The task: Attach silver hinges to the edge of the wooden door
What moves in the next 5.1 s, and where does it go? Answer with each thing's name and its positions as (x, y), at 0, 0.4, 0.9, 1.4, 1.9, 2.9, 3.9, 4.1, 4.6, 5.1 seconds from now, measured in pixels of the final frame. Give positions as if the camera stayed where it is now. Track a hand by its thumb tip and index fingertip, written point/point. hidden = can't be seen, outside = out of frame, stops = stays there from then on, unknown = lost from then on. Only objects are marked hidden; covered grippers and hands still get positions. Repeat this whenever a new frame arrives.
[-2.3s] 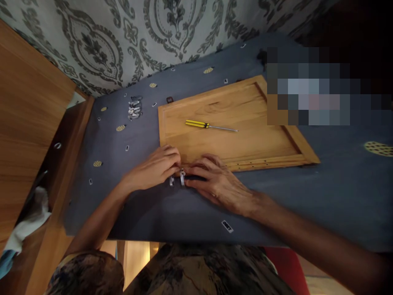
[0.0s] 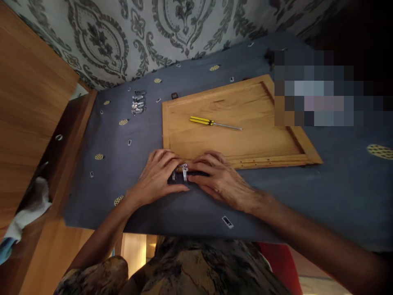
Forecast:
yellow and black screwdriver: (209, 122) (209, 122) (209, 122) (209, 122) (205, 122) (208, 141) (188, 148) (182, 148) (183, 151) (178, 150)
right hand: (193, 181)/(185, 181) (193, 180)/(186, 182) (193, 180)/(186, 182) (195, 181)/(186, 181) (208, 126)/(203, 117) (194, 148)/(200, 147) (175, 159)/(184, 153) (172, 160)/(175, 148) (169, 165)/(180, 153) (163, 164)/(180, 153)

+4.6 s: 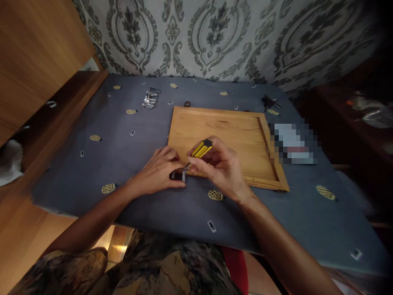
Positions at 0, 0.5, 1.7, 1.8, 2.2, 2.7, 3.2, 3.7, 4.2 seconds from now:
yellow and black screwdriver: (199, 152) (195, 150) (199, 149) (209, 145) (207, 146) (206, 151) (191, 150) (208, 146) (204, 148)
right hand: (186, 160)/(194, 153) (181, 158)/(194, 153) (190, 155)/(194, 151) (200, 147)/(201, 143) (199, 149)/(199, 144) (193, 156)/(203, 153) (184, 159)/(188, 153) (200, 149)/(211, 148) (196, 152)/(206, 150)

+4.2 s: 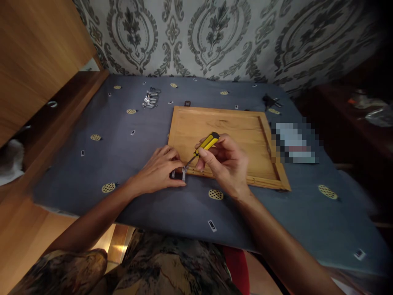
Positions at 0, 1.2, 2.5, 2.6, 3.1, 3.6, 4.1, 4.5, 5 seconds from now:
yellow and black screwdriver: (204, 147) (206, 148) (206, 147) (206, 147) (212, 146) (210, 148) stops
right hand: (196, 151)/(206, 148) (192, 153)/(210, 149) (192, 153)/(210, 153) (192, 154)/(210, 153) (199, 148)/(215, 149) (197, 151)/(212, 151) (197, 152)/(213, 152) (198, 152)/(214, 153) (195, 155)/(210, 151)

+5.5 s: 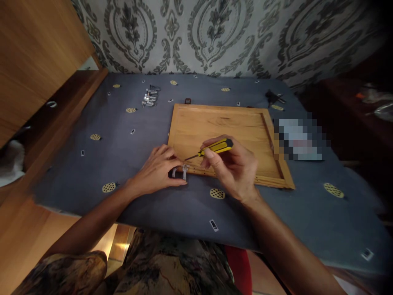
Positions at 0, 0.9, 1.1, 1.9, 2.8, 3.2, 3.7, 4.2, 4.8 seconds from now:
yellow and black screwdriver: (212, 149) (209, 151) (206, 150) (217, 139) (206, 135) stops
right hand: (203, 150)/(201, 148) (197, 154)/(200, 153) (199, 156)/(200, 158) (209, 138)/(215, 135) (195, 172)/(186, 168) (192, 175)/(185, 172) (191, 176)/(186, 173) stops

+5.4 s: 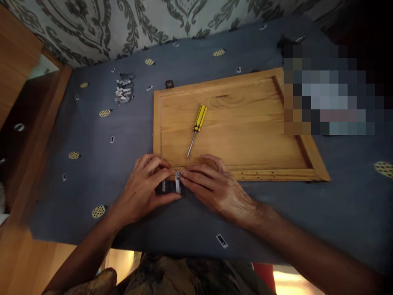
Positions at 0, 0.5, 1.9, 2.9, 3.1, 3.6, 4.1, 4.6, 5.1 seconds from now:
small silver screw: hidden hidden hidden hidden hidden (116, 106) (119, 106) (119, 110) (119, 116)
left hand: (180, 192)/(178, 175) (180, 192)/(178, 176) (185, 199)/(174, 175) (121, 115)/(117, 108) (123, 115)/(118, 107) (121, 115)/(117, 111) (124, 116)/(120, 110) (123, 115)/(120, 113) (117, 119)/(120, 116)
right hand: (186, 187)/(177, 184) (187, 186)/(178, 184) (196, 181)/(176, 187) (189, 185)/(175, 188) (188, 188)/(173, 187) (190, 186)/(173, 187) (190, 186)/(175, 186) (188, 188)/(172, 186) (185, 189)/(176, 187)

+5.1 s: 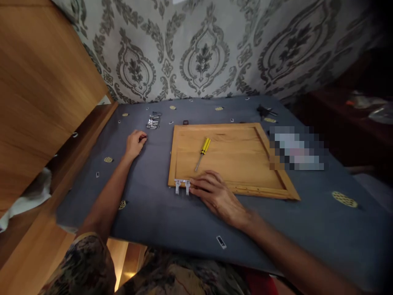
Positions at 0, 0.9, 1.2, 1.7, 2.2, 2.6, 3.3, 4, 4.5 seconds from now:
small silver screw: (147, 137) (150, 138) (149, 138) (150, 141) (147, 142) (146, 144) (170, 167) (190, 182) (188, 183)
left hand: (145, 139)/(148, 137) (147, 139)/(150, 138) (147, 140)/(150, 140) (151, 140)/(149, 141) (147, 143)/(146, 143) (147, 144)/(144, 145) (168, 166)/(168, 168) (189, 181)/(189, 186) (183, 182)/(185, 182)

